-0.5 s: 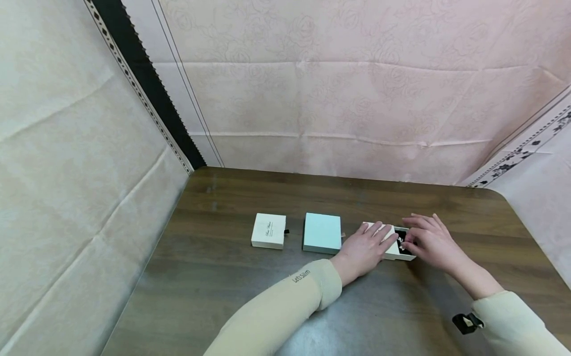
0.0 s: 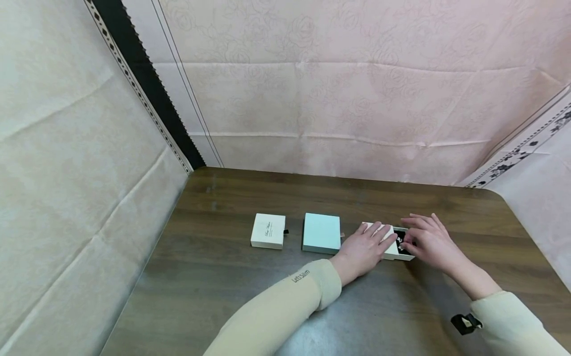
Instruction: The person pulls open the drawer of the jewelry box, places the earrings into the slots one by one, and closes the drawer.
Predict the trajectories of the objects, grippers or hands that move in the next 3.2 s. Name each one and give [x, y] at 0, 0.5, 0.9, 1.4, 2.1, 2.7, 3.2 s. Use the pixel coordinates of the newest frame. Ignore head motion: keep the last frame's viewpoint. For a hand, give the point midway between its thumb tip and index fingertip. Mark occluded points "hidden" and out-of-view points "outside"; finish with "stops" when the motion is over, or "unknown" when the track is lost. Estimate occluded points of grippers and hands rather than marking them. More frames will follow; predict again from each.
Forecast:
right hand: [404, 246] [412, 238] [416, 241] [412, 245] [411, 246] [404, 245] [398, 245]

